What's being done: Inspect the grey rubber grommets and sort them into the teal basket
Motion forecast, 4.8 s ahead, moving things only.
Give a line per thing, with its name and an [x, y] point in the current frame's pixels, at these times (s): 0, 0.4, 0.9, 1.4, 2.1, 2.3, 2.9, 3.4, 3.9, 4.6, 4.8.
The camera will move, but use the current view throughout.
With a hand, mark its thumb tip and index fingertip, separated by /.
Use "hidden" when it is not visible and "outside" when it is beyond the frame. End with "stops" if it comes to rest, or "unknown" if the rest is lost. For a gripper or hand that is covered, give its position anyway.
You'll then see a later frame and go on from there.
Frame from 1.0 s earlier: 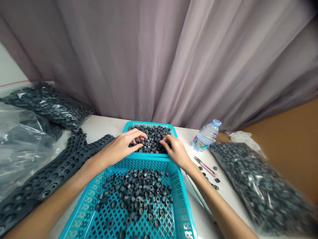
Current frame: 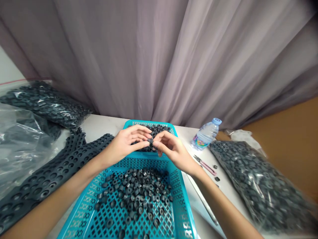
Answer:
grey rubber grommet: [152, 143] [155, 141] [157, 136] [158, 136] [158, 146] [157, 157] [154, 154] [156, 155] hidden hidden hidden
left hand: [150, 144]/[150, 133] [153, 144]/[152, 135] [151, 139]/[154, 133] [149, 137]/[155, 131] [151, 141]/[155, 135] [151, 144]/[156, 138] [151, 150]/[153, 149] [139, 139]/[142, 137] [137, 141]/[137, 143] [140, 137]/[139, 139] [140, 138]/[138, 140]
right hand: [154, 143]/[156, 144] [157, 139]/[157, 141] [161, 136]/[159, 139] [161, 136]/[160, 139] [160, 145]/[161, 148] [159, 157]/[158, 158] [158, 158]/[153, 152] [159, 161]/[151, 141] [158, 145]/[154, 147] [149, 153]/[144, 144] [150, 149]/[146, 145]

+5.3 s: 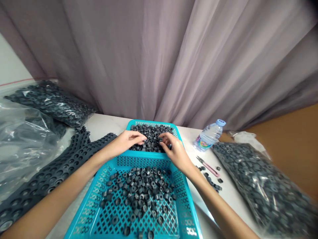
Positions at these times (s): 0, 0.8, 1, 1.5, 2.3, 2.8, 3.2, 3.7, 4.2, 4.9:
grey rubber grommet: hidden hidden hidden hidden [159, 146] [157, 144] [155, 144] [154, 150] [153, 155] hidden
grey rubber grommet: hidden hidden hidden hidden hidden hidden [164, 143] [163, 144] [160, 145] [157, 147]
left hand: [146, 138]/[147, 139] [153, 146]/[157, 142] [157, 149]/[162, 144] [159, 151]/[160, 146] [159, 147]/[164, 144] [156, 144]/[161, 142] [155, 143]/[161, 142] [153, 148]/[159, 148] [153, 153]/[156, 154] [149, 147]/[154, 152]
right hand: [163, 142]/[159, 139] [159, 143]/[154, 140] [159, 143]/[155, 142] [161, 141]/[161, 141] [162, 142]/[159, 141] [164, 143]/[159, 140] [169, 147]/[163, 139] [166, 149]/[161, 141] [166, 141]/[159, 141] [160, 145]/[153, 147]

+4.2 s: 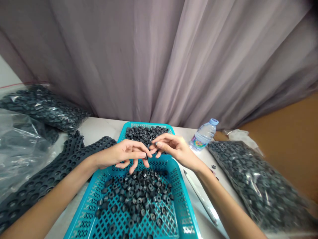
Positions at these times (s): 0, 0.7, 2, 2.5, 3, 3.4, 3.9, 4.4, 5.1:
grey rubber grommet: [148, 157] hidden [140, 151] [135, 165] hidden hidden hidden hidden hidden
left hand: [147, 155]/[151, 156] [143, 149]/[148, 153] [140, 140]/[148, 146] [141, 144]/[147, 153] [144, 149]/[149, 157] [147, 165]/[153, 172] [139, 149]/[139, 146] [140, 145]/[139, 145] [138, 138]/[133, 137]
right hand: [159, 143]/[153, 143] [153, 147]/[148, 149] [158, 135]/[146, 149] [159, 134]/[144, 155] [155, 145]/[154, 149] [157, 143]/[156, 146] [155, 145]/[155, 143] [156, 148]/[154, 147] [155, 144]/[154, 147]

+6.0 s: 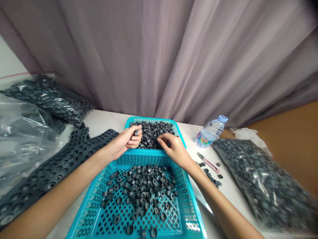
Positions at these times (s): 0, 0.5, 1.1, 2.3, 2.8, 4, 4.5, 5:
handful of grey rubber grommets: [136, 133] [143, 144] [144, 150] [142, 148] [145, 146] [146, 144] [146, 146] [144, 150]
grey rubber grommet: hidden [155, 139] [159, 156] [159, 154] [159, 144] [155, 142] [159, 135] [155, 145]
left hand: [143, 126]/[137, 134] [150, 125]/[145, 146] [154, 132]/[148, 153] [154, 136]/[145, 150] [153, 138]/[148, 144] [153, 140]/[153, 143] [152, 140]/[147, 145] [149, 145]/[145, 148]
right hand: [159, 139]/[158, 141] [158, 139]/[155, 139] [156, 164]/[156, 156] [156, 163]/[153, 155] [158, 151]/[151, 140] [159, 140]/[151, 135] [164, 135]/[156, 132] [160, 145]/[156, 143]

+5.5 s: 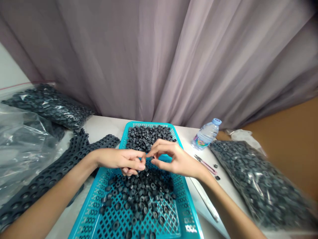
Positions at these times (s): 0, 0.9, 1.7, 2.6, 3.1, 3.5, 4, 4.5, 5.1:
left hand: [145, 168]/[140, 166] [131, 184]/[125, 189] [133, 187]/[127, 190] [130, 176]/[126, 178] [133, 179]/[129, 178] [130, 179]/[127, 177] [133, 187]/[130, 183] [133, 192]/[132, 190] [142, 205]/[146, 217]
right hand: [153, 162]/[147, 159] [172, 214]/[164, 206] [165, 213]/[157, 200] [169, 227]/[167, 213] [167, 214]/[164, 202] [167, 206]/[164, 195] [155, 207]/[150, 197] [161, 198]/[155, 190] [152, 225]/[147, 215]

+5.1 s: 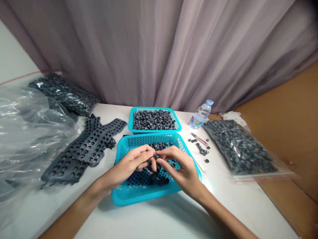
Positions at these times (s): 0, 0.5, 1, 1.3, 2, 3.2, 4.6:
grey rubber grommet: [156, 157] [158, 157] [158, 159] [158, 160] [157, 161] [159, 164] hidden
left hand: [154, 150]/[156, 159] [156, 154]/[155, 158] [156, 155]/[156, 160] [156, 155]/[154, 161] [155, 155]/[154, 159] [157, 162]/[154, 164] [149, 145]/[154, 154]
right hand: [160, 162]/[157, 156] [163, 160]/[159, 154] [160, 165]/[158, 157] [160, 166]/[158, 158] [162, 164]/[161, 163] [162, 169]/[161, 157] [165, 153]/[164, 146]

